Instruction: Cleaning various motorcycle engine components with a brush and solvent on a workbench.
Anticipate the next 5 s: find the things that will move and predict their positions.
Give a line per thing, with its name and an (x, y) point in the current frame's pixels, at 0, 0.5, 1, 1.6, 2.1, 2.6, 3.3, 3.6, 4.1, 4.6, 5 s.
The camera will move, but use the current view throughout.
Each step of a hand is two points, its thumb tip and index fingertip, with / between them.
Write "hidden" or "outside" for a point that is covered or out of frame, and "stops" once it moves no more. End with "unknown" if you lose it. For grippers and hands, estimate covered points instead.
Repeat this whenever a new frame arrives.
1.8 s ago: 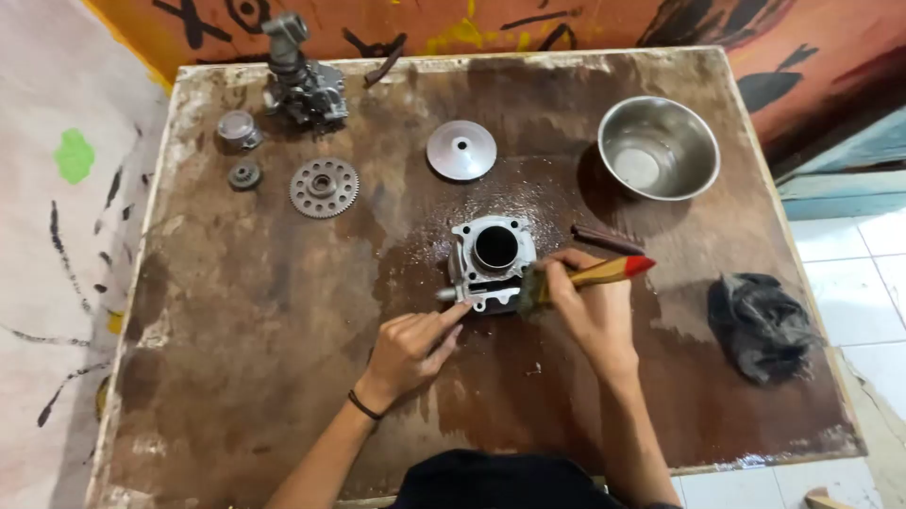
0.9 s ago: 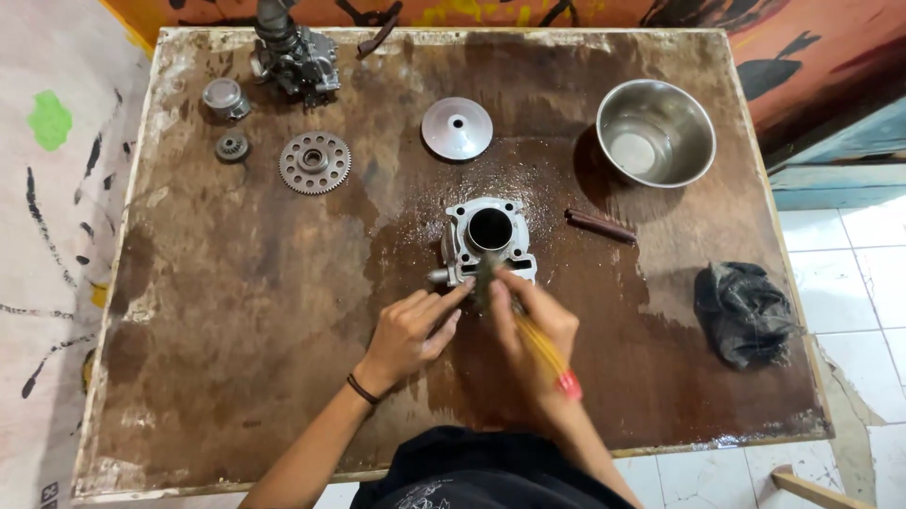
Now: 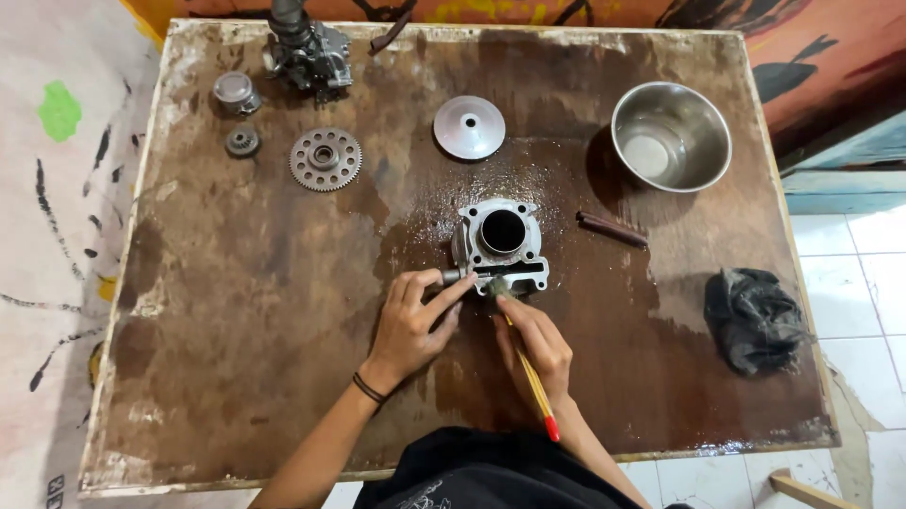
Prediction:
left hand: (455, 305)/(472, 276) (458, 306)/(472, 275) (455, 305)/(471, 275) (460, 314)/(486, 280) (458, 315)/(483, 285) (456, 313)/(474, 281) (471, 313)/(482, 275) (467, 310)/(482, 274) (470, 311)/(483, 273) (464, 300)/(478, 269) (459, 293)/(452, 260)
right hand: (502, 317)/(503, 298) (502, 318)/(506, 298) (497, 319)/(502, 301) (509, 315)/(515, 294) (501, 323)/(505, 306) (504, 328)/(508, 309) (498, 318)/(502, 299) (516, 311)/(524, 293) (499, 314)/(503, 296) (513, 309)/(519, 290) (515, 309)/(519, 290)

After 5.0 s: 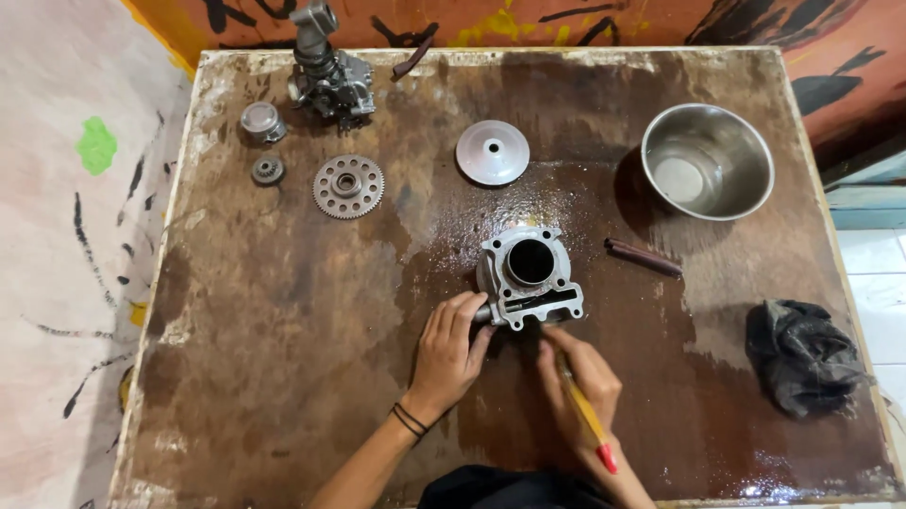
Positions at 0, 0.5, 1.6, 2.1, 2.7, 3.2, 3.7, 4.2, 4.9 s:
right hand: (548, 346)/(551, 327) (561, 342)/(577, 332) (551, 349)/(557, 330) (565, 343)/(575, 324) (538, 348)/(544, 330) (562, 339)/(567, 323) (532, 344)/(537, 331) (535, 348)/(540, 332) (537, 339)/(540, 324)

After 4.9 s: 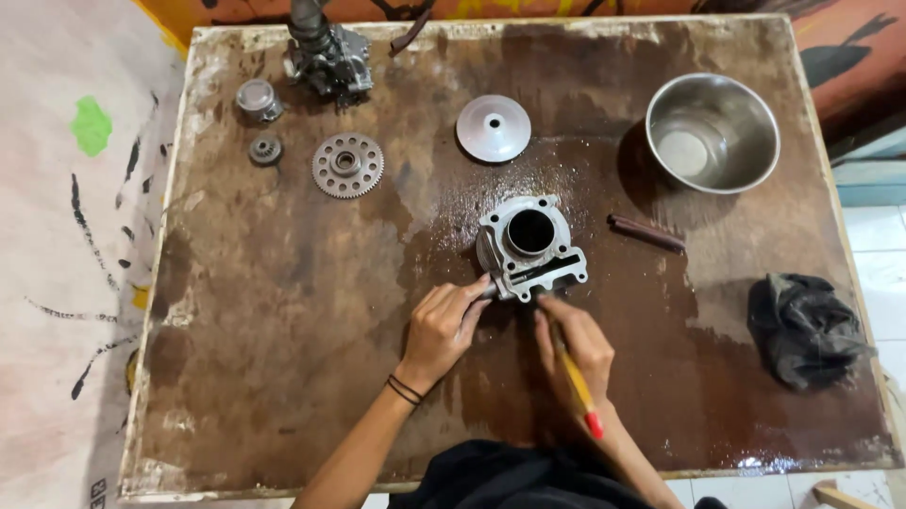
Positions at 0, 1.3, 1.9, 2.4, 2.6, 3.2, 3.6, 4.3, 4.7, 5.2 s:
paintbrush with red-tipped yellow handle: (571, 365) (624, 181) (604, 227) (554, 152) (512, 182) (505, 240) (515, 222) (629, 256) (704, 317) (727, 336)
engine cylinder block: (531, 249) (536, 256) (531, 251) (536, 251) (529, 256) (528, 273) (531, 269) (540, 261) (536, 259) (502, 239)
left hand: (484, 303)/(488, 280) (534, 306)/(513, 207) (519, 295)/(522, 205) (482, 205)/(498, 179) (453, 194)/(482, 193) (457, 192)/(504, 194) (461, 196)/(496, 193) (536, 213)/(534, 205) (552, 312)/(575, 199) (506, 274)/(539, 205)
right hand: (542, 313)/(546, 298) (584, 163)/(577, 180) (565, 194)/(583, 214) (524, 159)/(538, 168) (473, 189)/(497, 194) (468, 232)/(479, 225) (476, 233)/(486, 225) (585, 243)/(596, 250) (642, 291)/(640, 290) (674, 302)/(669, 301)

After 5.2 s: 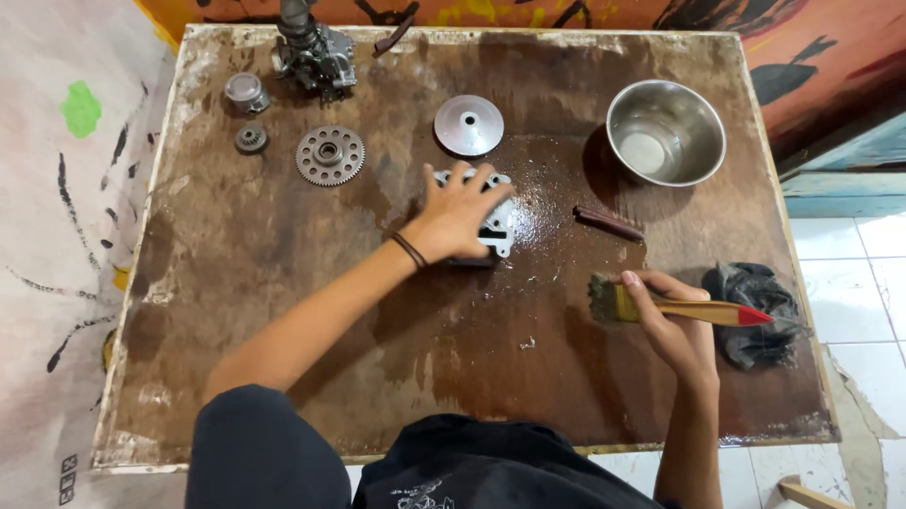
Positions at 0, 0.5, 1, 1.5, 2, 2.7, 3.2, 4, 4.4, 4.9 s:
paintbrush with red-tipped yellow handle: (677, 307) (696, 316) (711, 227) (677, 114) (562, 213) (536, 247) (535, 230) (544, 216) (517, 252) (537, 204)
engine cylinder block: (471, 216) (364, 139) (351, 119) stops
silver pulley disc: (469, 124) (469, 124) (474, 121) (505, 185) (511, 239) (489, 231) (499, 219) (500, 218) (504, 212) (496, 216)
large perforated gear: (330, 156) (295, 142) (287, 130) stops
left hand: (478, 256)/(509, 190) (373, 166)/(394, 103) (499, 157)/(475, 95) (518, 226)/(504, 149) (521, 276)/(507, 204) (522, 269)/(483, 186) (520, 267)/(490, 183) (517, 266)/(476, 190) (509, 257)/(476, 186) (515, 263)/(474, 188)
right hand: (630, 277)/(627, 277) (648, 286)/(644, 288) (668, 203)/(665, 203) (645, 123)/(658, 123) (521, 220)/(524, 206) (495, 254)/(503, 248) (505, 217)/(516, 218) (513, 202)/(520, 207) (495, 230)/(506, 233) (504, 196)/(520, 203)

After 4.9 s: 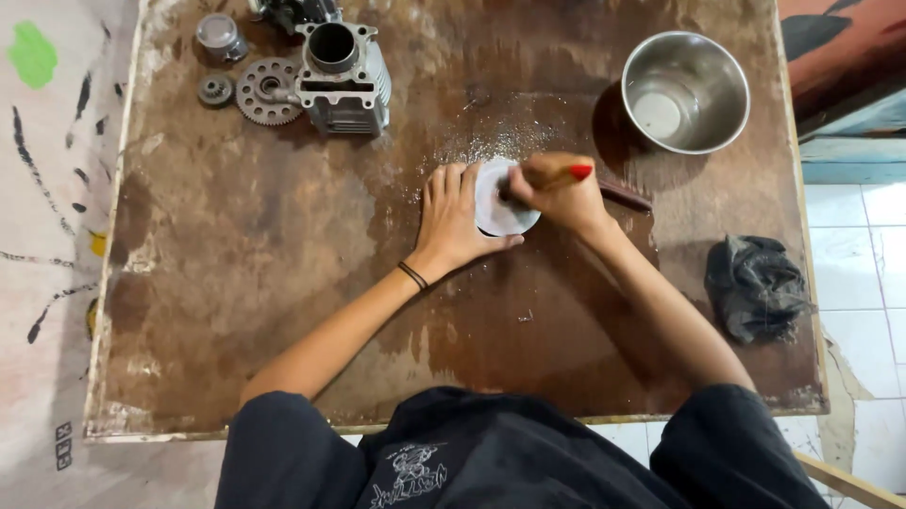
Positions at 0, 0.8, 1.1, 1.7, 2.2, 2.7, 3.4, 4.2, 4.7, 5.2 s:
paintbrush with red-tipped yellow handle: (546, 181) (514, 132) (515, 159) (498, 198) (518, 163) (546, 192) (551, 190) (540, 216) (551, 191) (549, 189)
left hand: (520, 243)/(478, 161) (520, 242)/(471, 169) (518, 240)/(473, 169) (518, 243)/(477, 165) (517, 248)/(478, 172) (515, 249)/(477, 172) (515, 245)/(476, 168) (564, 505)/(569, 498) (642, 496)/(657, 454) (598, 450)/(625, 404)
right hand: (511, 170)/(528, 179) (488, 138)/(506, 140) (484, 164)/(502, 168) (474, 203)/(493, 195) (488, 169)/(519, 173) (513, 183)/(538, 191) (518, 180)/(543, 192) (505, 205)/(529, 212) (510, 185)/(537, 197) (509, 183)/(535, 200)

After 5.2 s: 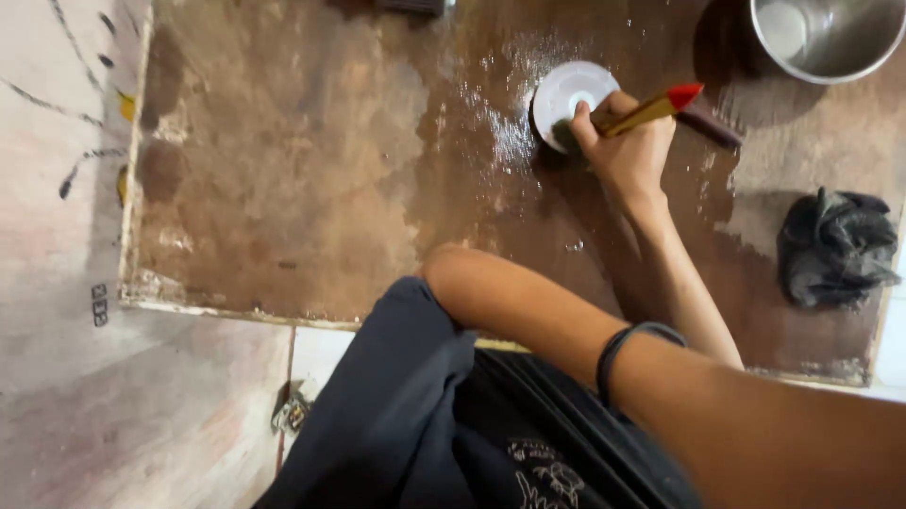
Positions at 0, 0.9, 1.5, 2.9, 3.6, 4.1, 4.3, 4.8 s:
paintbrush with red-tipped yellow handle: (626, 119) (607, 137) (608, 136) (629, 106) (677, 50) (653, 57) (643, 66) (619, 64)
left hand: (629, 417)/(667, 376) (570, 225)/(596, 142) (561, 180)/(564, 77) (559, 160)/(563, 75) (558, 164)/(582, 125) (556, 163)/(572, 143) (554, 164)/(572, 142) (550, 169)/(571, 144)
right hand: (580, 104)/(606, 130) (564, 132)/(590, 136) (566, 139)/(592, 151) (608, 66)/(634, 98) (618, 54)/(632, 70) (596, 70)/(632, 79) (606, 55)/(638, 61) (569, 80)/(595, 74)

